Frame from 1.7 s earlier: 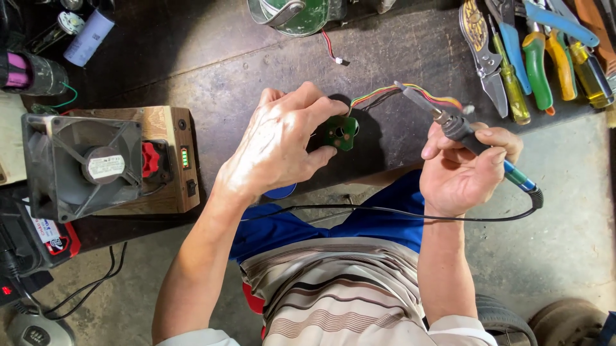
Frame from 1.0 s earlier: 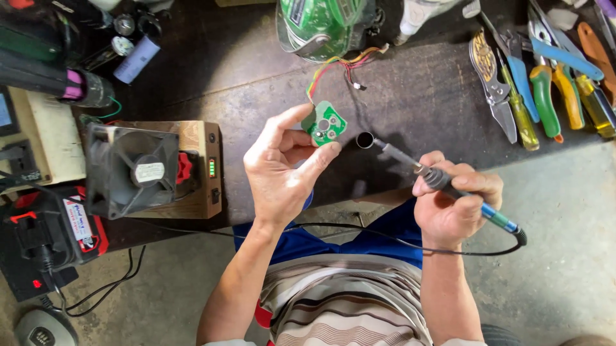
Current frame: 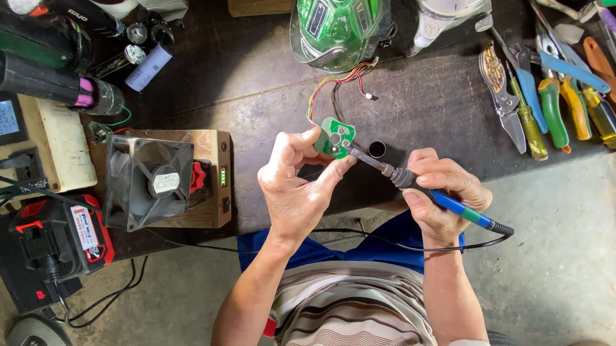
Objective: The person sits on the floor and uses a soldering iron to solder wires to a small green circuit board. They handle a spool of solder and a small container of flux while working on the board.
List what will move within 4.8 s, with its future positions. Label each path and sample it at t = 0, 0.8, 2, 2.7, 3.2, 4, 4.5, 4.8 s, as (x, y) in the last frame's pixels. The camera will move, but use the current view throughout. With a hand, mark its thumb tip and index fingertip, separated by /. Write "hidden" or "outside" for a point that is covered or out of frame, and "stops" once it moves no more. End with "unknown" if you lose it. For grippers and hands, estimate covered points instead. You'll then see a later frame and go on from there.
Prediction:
blue-handled soldering iron: (414, 184) (410, 182) (412, 182) (430, 183) (452, 183) (459, 180) stops
left hand: (351, 160)/(321, 135) (351, 160)/(322, 139) (352, 160)/(323, 139) (353, 162)/(324, 131) (349, 162)/(325, 123) stops
right hand: (402, 198)/(419, 185) (399, 194)/(415, 182) (401, 191)/(416, 184) (421, 194)/(438, 187) (451, 192)/(464, 184) (461, 186)/(473, 180) stops

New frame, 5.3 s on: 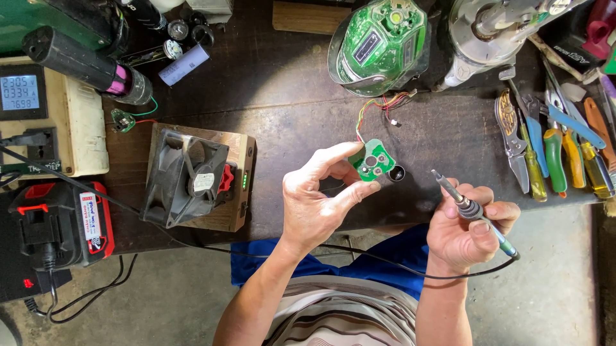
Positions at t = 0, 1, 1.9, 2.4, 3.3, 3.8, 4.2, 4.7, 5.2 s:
blue-handled soldering iron: (475, 214) (478, 214) (462, 216) (449, 221) (404, 92) outside outside outside outside
green circuit board with wires: (372, 161) (366, 160) (367, 157) (366, 164) (346, 167) (341, 166) stops
left hand: (375, 185)/(359, 147) (372, 183)/(352, 148) (366, 177)/(355, 143) (356, 177)/(364, 142) (330, 174)/(333, 169) (323, 172)/(330, 168) (320, 171)/(329, 164) stops
right hand: (475, 221)/(487, 219) (481, 222)/(490, 217) (461, 223)/(474, 219) (442, 231)/(459, 227) (378, 99)/(397, 89) outside/(320, 7) outside outside outside/(296, 13)

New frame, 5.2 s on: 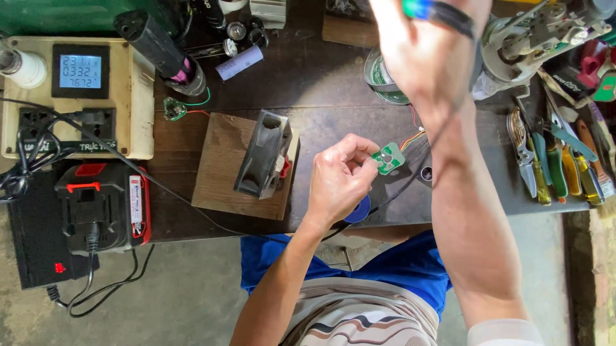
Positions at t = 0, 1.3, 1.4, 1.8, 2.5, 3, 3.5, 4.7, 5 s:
blue-handled soldering iron: (409, 6) (448, 210) (451, 212) (435, 203) (430, 200) (444, 205) (440, 214) (433, 210) (433, 209)
green circuit board with wires: (388, 159) (400, 165) (394, 164) (388, 161) (388, 163) (392, 161) (386, 163) (391, 163) (394, 163)
left hand: (370, 162)/(378, 156) (388, 167)/(390, 162) (382, 165)/(384, 158) (378, 167)/(377, 155) (379, 168)/(378, 157) (382, 161)/(379, 153) (375, 171)/(374, 155) (378, 169)/(380, 154) (379, 168)/(383, 155)
right hand: outside/(389, 18) (448, 205)/(455, 207) (450, 212)/(439, 222) (433, 205)/(435, 203) (428, 202)/(431, 201) (435, 199)/(438, 201) (433, 211)/(445, 211) (422, 206)/(435, 208) (421, 206)/(433, 209)

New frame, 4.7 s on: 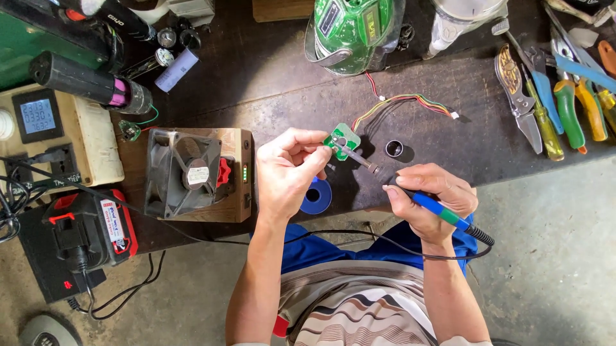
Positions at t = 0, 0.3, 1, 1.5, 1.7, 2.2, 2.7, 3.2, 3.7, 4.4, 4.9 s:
blue-handled soldering iron: (398, 185) (397, 185) (396, 185) (396, 185) (397, 185) (396, 187) (396, 187) (402, 187) (402, 186) (432, 180) (486, 184)
green circuit board with wires: (342, 141) (342, 142) (342, 140) (342, 140) (343, 140) (342, 140) (341, 140) (342, 139) (341, 139) (340, 138) (385, 140)
left hand: (329, 151)/(328, 134) (327, 150)/(328, 135) (328, 149)/(329, 134) (328, 149)/(329, 135) (329, 149)/(331, 135) (328, 150)/(328, 134) (328, 150)/(327, 136) (327, 149)/(326, 134) (325, 149)/(325, 134) (325, 148)/(324, 134) (361, 152)/(367, 146)
right hand: (385, 183)/(401, 183) (384, 183)/(398, 184) (384, 184)/(398, 185) (383, 185)/(398, 187) (384, 184)/(398, 187) (384, 185)/(398, 190) (385, 185)/(397, 190) (390, 187)/(404, 190) (391, 187)/(406, 191) (434, 192)/(432, 188) (513, 210)/(492, 191)

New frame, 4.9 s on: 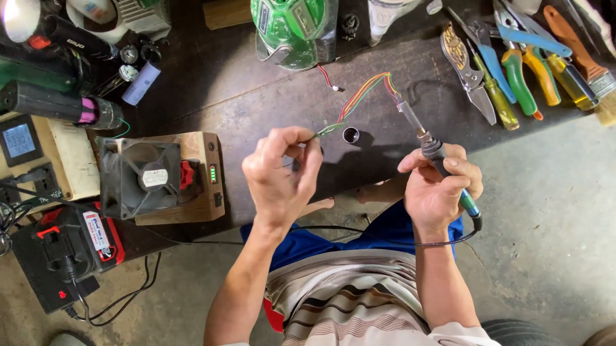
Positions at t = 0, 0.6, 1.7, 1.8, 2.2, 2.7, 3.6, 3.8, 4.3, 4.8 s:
blue-handled soldering iron: (440, 161) (447, 165) (438, 163) (435, 161) (410, 151) (403, 145) (401, 143) (414, 110) (395, 124) (415, 123)
green circuit board with wires: (329, 129) (339, 133) (361, 146) (359, 146) (348, 135) (348, 137) (349, 145) (350, 130) (361, 127) (362, 125)
left hand: (309, 142)/(312, 136) (329, 148)/(336, 146) (344, 153)/(341, 140) (345, 154)/(344, 141) (332, 140)/(333, 132) (321, 144)/(328, 133) (335, 154)/(337, 144) (333, 140)/(334, 132) (341, 141)/(335, 121) (356, 129)/(352, 103)
right hand: (466, 183)/(448, 167) (465, 184)/(451, 174) (447, 183)/(439, 171) (436, 187)/(431, 172) (375, 166)/(397, 158) (370, 160)/(388, 151) (377, 153)/(387, 149) (385, 122)/(394, 120) (390, 130)/(386, 121) (383, 145)/(401, 133)

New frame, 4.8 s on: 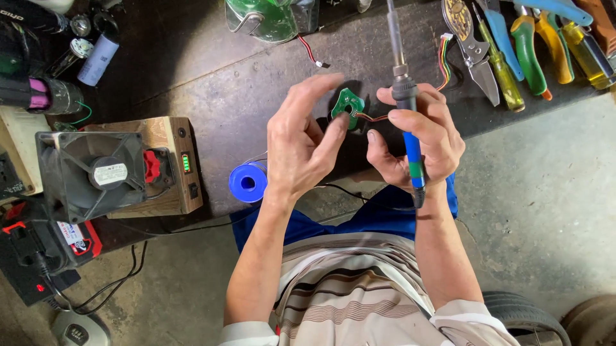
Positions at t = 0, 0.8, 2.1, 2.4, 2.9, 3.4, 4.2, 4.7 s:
blue-handled soldering iron: (406, 106) (405, 120) (411, 180) (407, 179) stops
green circuit board with wires: (347, 107) (327, 148) stops
blue solder spool: (248, 183) (248, 183) (248, 183) (260, 181) (261, 184) (262, 183) (271, 191) (277, 186)
left hand: (339, 112)/(334, 81) (322, 172)/(307, 153) (308, 196)/(299, 186) (279, 169)/(257, 154) (272, 167)/(258, 154) (273, 165)/(260, 153) (276, 161)/(274, 166) (292, 168)/(295, 168)
right hand: (369, 130)/(390, 118) (379, 144)/(395, 132) (404, 181)/(417, 177) (393, 183)/(411, 171) (391, 184)/(404, 172) stops

